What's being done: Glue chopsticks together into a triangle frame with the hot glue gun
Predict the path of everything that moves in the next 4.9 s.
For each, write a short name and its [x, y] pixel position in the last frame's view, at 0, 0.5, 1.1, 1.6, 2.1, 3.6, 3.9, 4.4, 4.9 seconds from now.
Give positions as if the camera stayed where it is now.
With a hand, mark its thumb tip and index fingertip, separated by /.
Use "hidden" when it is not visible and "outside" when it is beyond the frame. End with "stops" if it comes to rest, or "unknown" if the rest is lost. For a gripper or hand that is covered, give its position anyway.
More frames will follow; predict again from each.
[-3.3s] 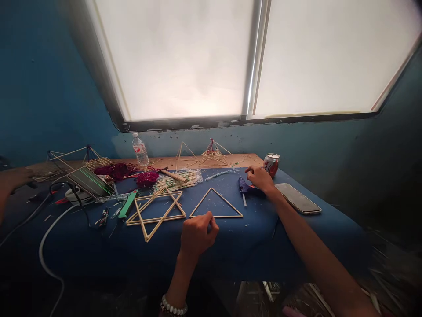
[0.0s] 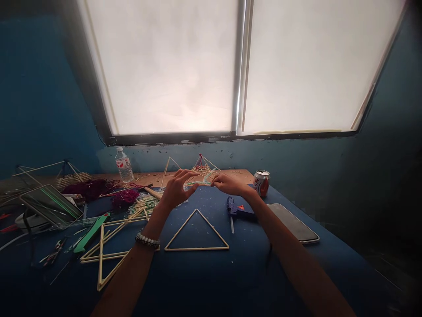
empty clear plastic wrappers: [200, 182] [200, 183] [199, 178] [204, 174] [204, 173] [204, 177] [205, 177] [213, 170] [212, 172]
left hand: [198, 184]/[200, 175] [199, 185]/[197, 188] [197, 181]/[194, 186] [194, 179]/[194, 187] [195, 179]/[194, 186] [197, 182]/[193, 192] stops
right hand: [215, 185]/[212, 190] [210, 179]/[204, 184] [201, 180]/[205, 179] [213, 165]/[215, 170] [212, 167]/[212, 165] [212, 167]/[211, 176] [213, 165]/[213, 173] [229, 156]/[222, 165] [217, 163]/[215, 173]

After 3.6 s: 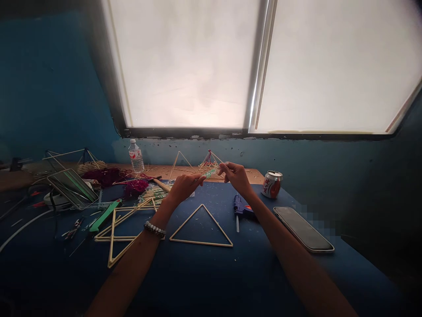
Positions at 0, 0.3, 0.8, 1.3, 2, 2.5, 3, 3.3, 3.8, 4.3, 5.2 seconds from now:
empty clear plastic wrappers: [212, 173] [213, 173] [222, 166] [220, 169] [221, 170] [221, 169] [227, 170] [228, 170] [222, 168] [208, 165] [197, 168]
left hand: [205, 177]/[200, 187] [206, 177]/[203, 188] [205, 177]/[200, 187] [206, 178]/[199, 188] [205, 176]/[196, 189] [204, 176]/[197, 190] [207, 182]/[201, 190] [205, 185]/[202, 191] [199, 175]/[195, 184] [185, 164]/[188, 172] [178, 161]/[181, 170]
right hand: [221, 163]/[220, 173] [223, 161]/[222, 170] [240, 153]/[231, 162] [226, 160]/[223, 170] [231, 157]/[225, 165] [239, 155]/[232, 163] [248, 153]/[240, 162] [250, 154]/[242, 163] [244, 158]/[239, 164] [235, 164]/[233, 170] [220, 183]/[219, 187]

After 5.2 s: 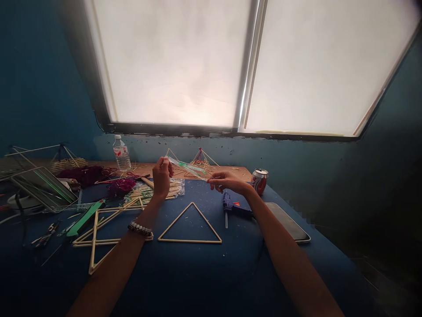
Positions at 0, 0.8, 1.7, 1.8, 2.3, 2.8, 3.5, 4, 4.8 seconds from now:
empty clear plastic wrappers: [187, 166] [190, 167] [184, 167] [183, 168] [178, 172] [223, 136] [283, 161] [300, 229] hidden
left hand: [168, 160]/[170, 169] [165, 161]/[163, 170] [161, 160]/[160, 170] [159, 160]/[159, 170] [153, 158]/[153, 172] [163, 160]/[165, 171] [192, 178]/[191, 186] [178, 172]/[182, 172] [179, 186]/[182, 186]
right hand: [210, 182]/[208, 185] [212, 167]/[199, 171] [209, 172]/[206, 175] [208, 175]/[204, 176] [204, 186]/[203, 191] [229, 156]/[229, 158] [254, 153]/[249, 155] [252, 153]/[256, 150] [228, 163]/[225, 163]

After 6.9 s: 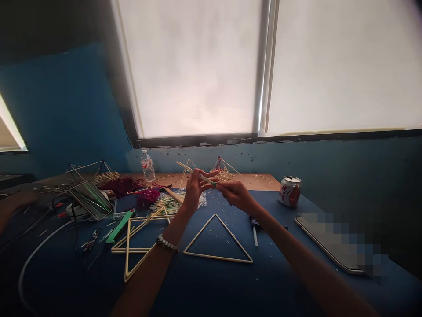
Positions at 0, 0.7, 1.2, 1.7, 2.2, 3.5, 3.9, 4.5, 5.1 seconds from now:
clear chopstick wrapper with green print: [206, 179] [217, 189] [217, 185] [197, 168] [197, 168] [232, 170] [213, 175] [342, 140] [306, 222]
wooden chopstick: [201, 175] [220, 184] [233, 174] [258, 166] [228, 179] [265, 174] [246, 177] [299, 173] [242, 182]
wooden chopstick: [202, 177] [221, 185] [234, 175] [258, 167] [229, 180] [266, 174] [247, 178] [299, 174] [243, 183]
left hand: [198, 166]/[204, 175] [225, 187]/[229, 197] [221, 185]/[224, 195] [196, 170]/[199, 179] [194, 177]/[194, 172] [210, 176]/[210, 177] [189, 167]/[191, 171] [192, 166]/[196, 166] [219, 183]/[221, 189]
right hand: [218, 186]/[215, 192] [231, 170]/[225, 179] [244, 163]/[236, 170] [276, 155]/[265, 164] [238, 166]/[232, 174] [254, 162]/[250, 164] [234, 180]/[237, 189] [304, 152]/[300, 156] [251, 162]/[235, 178]

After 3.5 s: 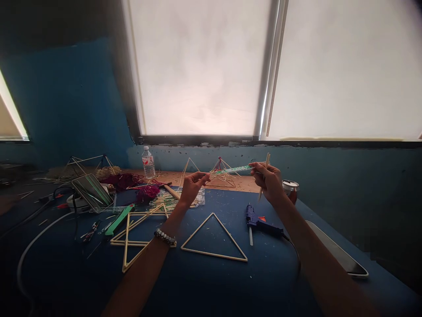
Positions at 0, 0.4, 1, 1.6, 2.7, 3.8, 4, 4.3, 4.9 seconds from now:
clear chopstick wrapper with green print: [232, 170] [214, 173] [339, 148] [299, 220] stops
wooden chopstick: [264, 176] [244, 179] [296, 178] [240, 183] [232, 177] [204, 182] [204, 189] [206, 189] [205, 182]
wooden chopstick: [264, 177] [246, 180] [297, 179] [242, 184] [236, 179] [248, 180] [226, 174] [214, 180] [208, 180]
left hand: [210, 175]/[210, 177] [190, 166]/[191, 169] [193, 165]/[197, 166] [218, 183]/[220, 189] [212, 177]/[211, 180] [190, 166]/[190, 164] [195, 167]/[196, 165] stops
right hand: [254, 164]/[249, 166] [233, 180]/[235, 190] [302, 158]/[298, 162] [250, 164]/[235, 179] [240, 168]/[233, 177] [237, 171]/[234, 179] [228, 178]/[222, 174] [218, 187]/[216, 188] [212, 193]/[209, 190]

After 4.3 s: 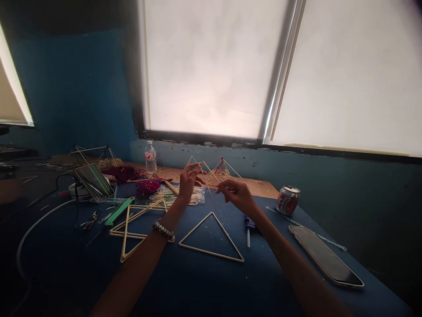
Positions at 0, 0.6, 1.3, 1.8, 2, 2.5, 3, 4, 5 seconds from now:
wooden chopstick: [208, 187] [208, 180] [208, 181] [210, 183] [211, 183] [212, 183] [212, 184] [217, 198] [214, 202]
wooden chopstick: [217, 179] [210, 178] [210, 181] [211, 183] [212, 184] [213, 184] [212, 184] [219, 199] [215, 202]
left hand: [201, 166]/[201, 164] [200, 165]/[199, 166] [200, 165]/[200, 166] [202, 166]/[204, 163] [203, 167]/[205, 161] [204, 167]/[205, 161] [202, 166]/[203, 162] [211, 173]/[210, 171] [218, 179]/[217, 180]
right hand: [220, 186]/[218, 187] [213, 191]/[210, 189] [213, 193]/[220, 202] [213, 194]/[220, 204] [214, 194]/[221, 205] [214, 194]/[221, 204] [213, 193]/[222, 204] [212, 191]/[214, 202] [212, 193]/[213, 198]

